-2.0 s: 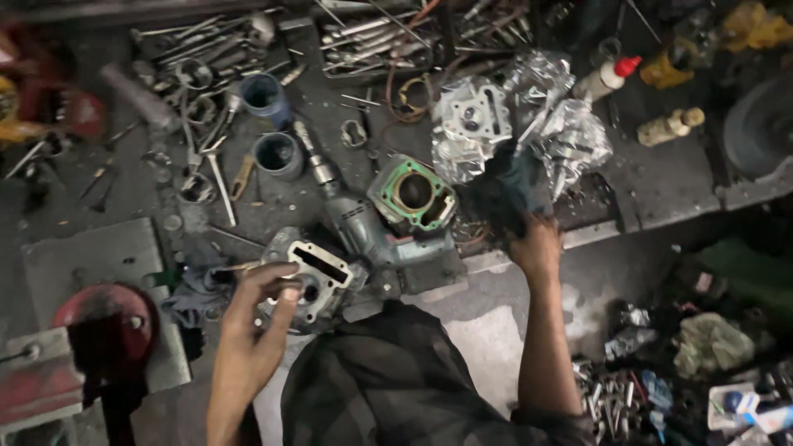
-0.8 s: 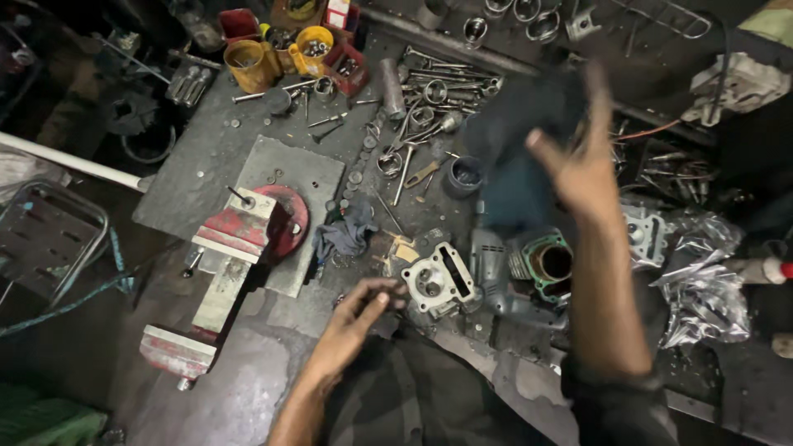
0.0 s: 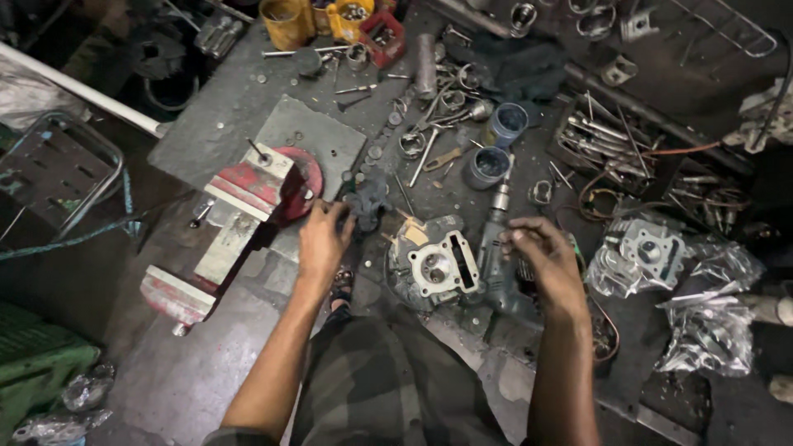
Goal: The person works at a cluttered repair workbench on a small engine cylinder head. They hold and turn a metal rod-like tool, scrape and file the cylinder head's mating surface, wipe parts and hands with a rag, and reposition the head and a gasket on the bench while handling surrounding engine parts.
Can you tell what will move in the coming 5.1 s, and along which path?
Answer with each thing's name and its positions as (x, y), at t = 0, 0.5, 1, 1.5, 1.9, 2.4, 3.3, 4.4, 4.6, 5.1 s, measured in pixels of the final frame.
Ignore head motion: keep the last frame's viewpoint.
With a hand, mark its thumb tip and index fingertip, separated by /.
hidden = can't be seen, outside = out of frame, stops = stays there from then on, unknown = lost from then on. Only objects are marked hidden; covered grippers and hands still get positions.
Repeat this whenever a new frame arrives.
grey-blue rag: (364, 202) (409, 322) (491, 295) (455, 272) (439, 269) (439, 271) (485, 269) (541, 292) (644, 246) (561, 241)
left hand: (355, 215)/(347, 202) (394, 319)/(393, 297) (399, 292)/(392, 255) (416, 314)/(398, 248) (418, 314)/(400, 245) (418, 316)/(400, 248) (418, 313)/(400, 247) (417, 315)/(400, 247) (417, 312)/(400, 245) (399, 250)/(393, 224)
right hand: (517, 234)/(511, 226) (457, 325)/(463, 279) (475, 328)/(474, 281) (453, 277)/(447, 273) (448, 292)/(441, 278) (440, 305)/(443, 273) (476, 288)/(489, 276) (600, 303)/(553, 306) (669, 262)/(658, 254) (530, 310)/(578, 274)

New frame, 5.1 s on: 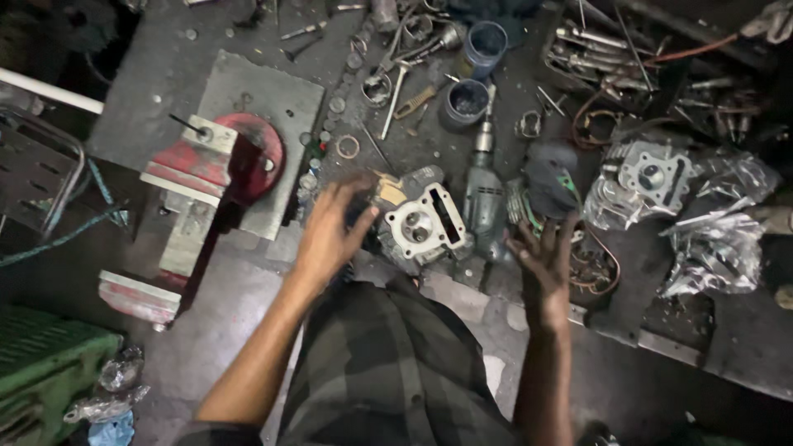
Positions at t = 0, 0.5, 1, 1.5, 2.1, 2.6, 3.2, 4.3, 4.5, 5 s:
grey-blue rag: (551, 180) (514, 195) stops
engine cylinder head with tan port: (421, 224) (417, 223) (412, 226) (383, 239) (404, 227) (401, 228) (401, 228) (401, 228) (400, 226) (400, 234)
small engine valve: (191, 128) (191, 128) (191, 128) (191, 128) (191, 128) (191, 128) (230, 138) (417, 219) (417, 223) (429, 237)
left hand: (375, 213)/(365, 185) (398, 173)/(386, 174) (367, 207)/(361, 197) (360, 286)/(353, 278) (390, 272)/(383, 271) (370, 263)/(358, 265) (180, 125)/(213, 99) (347, 260)/(349, 256) (359, 257)/(367, 248) (385, 280)/(372, 258)
right hand: (523, 256)/(573, 211) (450, 284)/(446, 261) (449, 278)/(441, 258) (410, 219)/(408, 221) (425, 209)/(423, 209) (459, 227)/(455, 221) (466, 245)/(456, 239) (426, 213)/(432, 211) (422, 220)/(430, 219) (435, 255)/(435, 241)

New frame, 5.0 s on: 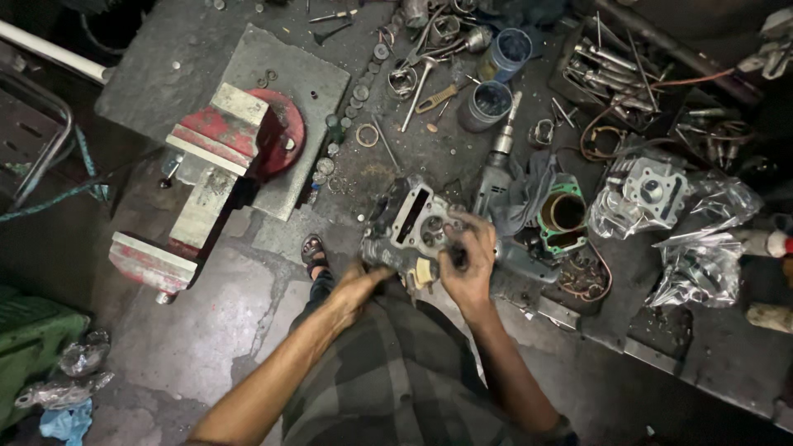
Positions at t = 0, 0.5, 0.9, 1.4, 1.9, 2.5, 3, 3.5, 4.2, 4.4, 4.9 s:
small engine valve: (444, 229) (443, 245) (439, 245) (440, 242) hidden hidden hidden hidden hidden hidden hidden
left hand: (387, 273)/(374, 251) (384, 277)/(391, 267) (385, 276)/(389, 266) (389, 275)/(398, 257) (386, 268)/(394, 257) (376, 267)/(386, 246) (379, 268)/(387, 249) (386, 262)/(389, 252) (383, 260)/(384, 259) (384, 259)/(387, 259) (382, 259)/(386, 252)
right hand: (445, 249)/(448, 234) (433, 265)/(434, 251) (427, 268)/(429, 251) (429, 266)/(431, 247) (429, 271)/(434, 245) (434, 265)/(428, 245) (435, 270)/(428, 248) (436, 272)/(430, 245) (427, 265)/(424, 241) (431, 273)/(426, 245) (427, 260)/(424, 245)

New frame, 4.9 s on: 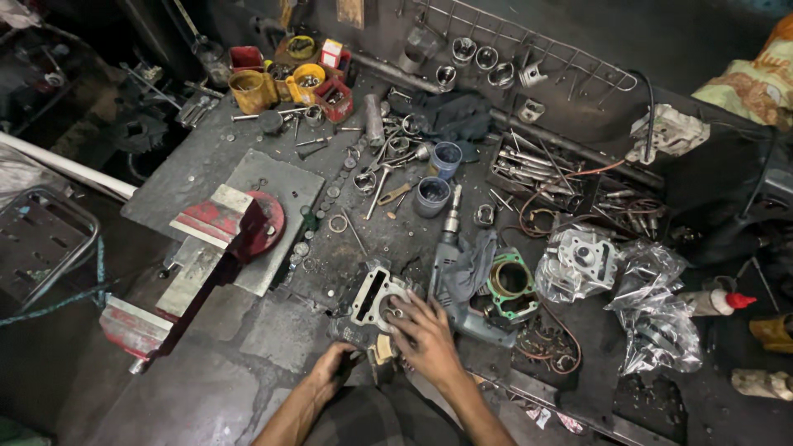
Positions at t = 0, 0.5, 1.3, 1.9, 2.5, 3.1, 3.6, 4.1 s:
engine cylinder head with tan port: (380, 301) (381, 302) (382, 301) (386, 304) (386, 304) (342, 304) (350, 283) (347, 285)
small engine valve: hidden hidden hidden (396, 303) (396, 303) (351, 301) (360, 281) (359, 287)
left hand: (359, 341)/(363, 335) (357, 345)/(361, 336) (359, 343)/(360, 340) (364, 339)/(363, 339) (331, 312)/(331, 299) (319, 300)/(305, 282) (332, 273)/(322, 259) (307, 282)/(302, 272)
right hand: (394, 332)/(390, 317) (389, 327)/(394, 308) (390, 324)/(395, 307) (628, 272)/(668, 268) (423, 342)/(422, 334) (368, 342)/(369, 344) (373, 321)/(374, 320) (386, 326)/(388, 317)

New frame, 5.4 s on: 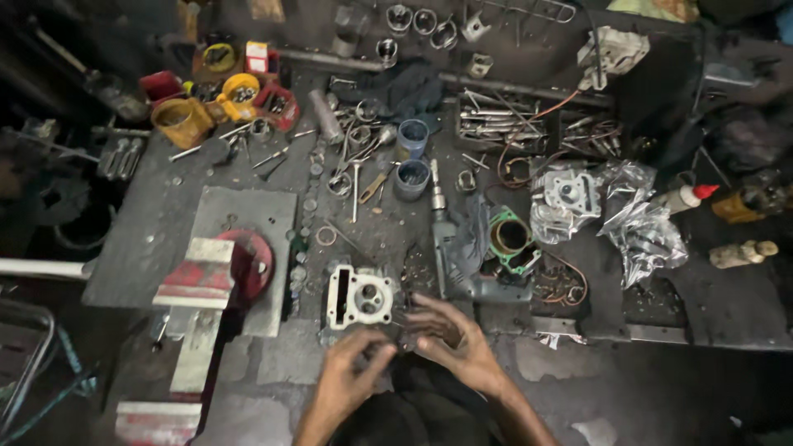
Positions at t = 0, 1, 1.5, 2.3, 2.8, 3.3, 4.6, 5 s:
small engine valve: hidden hidden hidden (473, 300) (478, 303) (470, 298) (485, 309) (501, 317)
left hand: (390, 351)/(385, 341) (353, 303)/(346, 297) (348, 301)/(342, 293) (467, 303)/(470, 304) (484, 315)/(481, 314) (477, 314)/(458, 306) (475, 320)/(457, 311) (492, 327)/(473, 319)
right hand: (422, 344)/(419, 301) (423, 203)/(422, 188) (419, 200)/(426, 177) (541, 314)/(475, 274) (516, 366)/(482, 290) (458, 353)/(479, 295) (472, 383)/(482, 305) (513, 395)/(504, 295)

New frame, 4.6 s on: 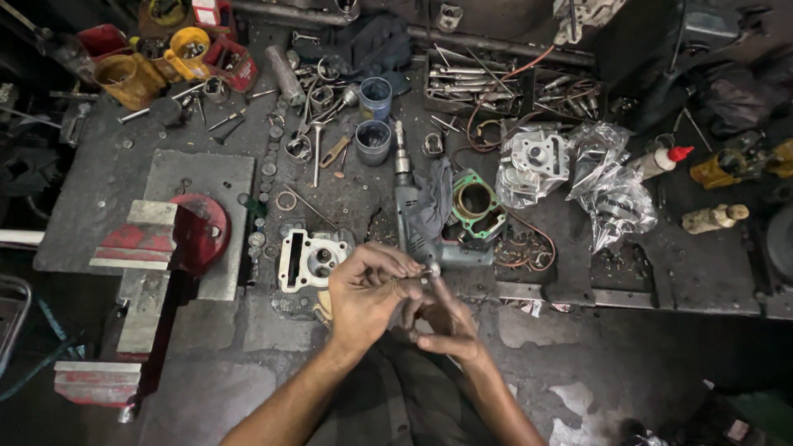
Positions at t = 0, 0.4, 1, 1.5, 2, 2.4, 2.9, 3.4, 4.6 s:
small engine valve: (429, 270) (447, 276) (394, 245) (355, 250) (328, 254) stops
thin metal rod tool: (311, 208) (311, 208) (311, 208) (311, 208) (311, 208) (311, 208) (311, 208) (314, 195) (302, 238)
left hand: (418, 281)/(399, 272) (437, 288)/(418, 279) (396, 288)/(398, 283) (339, 330)/(340, 312) (284, 329)/(295, 327) (273, 292)/(306, 282) (291, 285)/(315, 288) (277, 305)/(279, 295) (262, 288)/(278, 281)
right hand: (423, 344)/(435, 268) (459, 355)/(456, 258) (410, 287)/(408, 262) (340, 230)/(355, 206) (332, 262)/(330, 244) (338, 270)/(332, 258) (341, 252)/(344, 238) (332, 210)/(333, 195) (439, 210)/(459, 206)

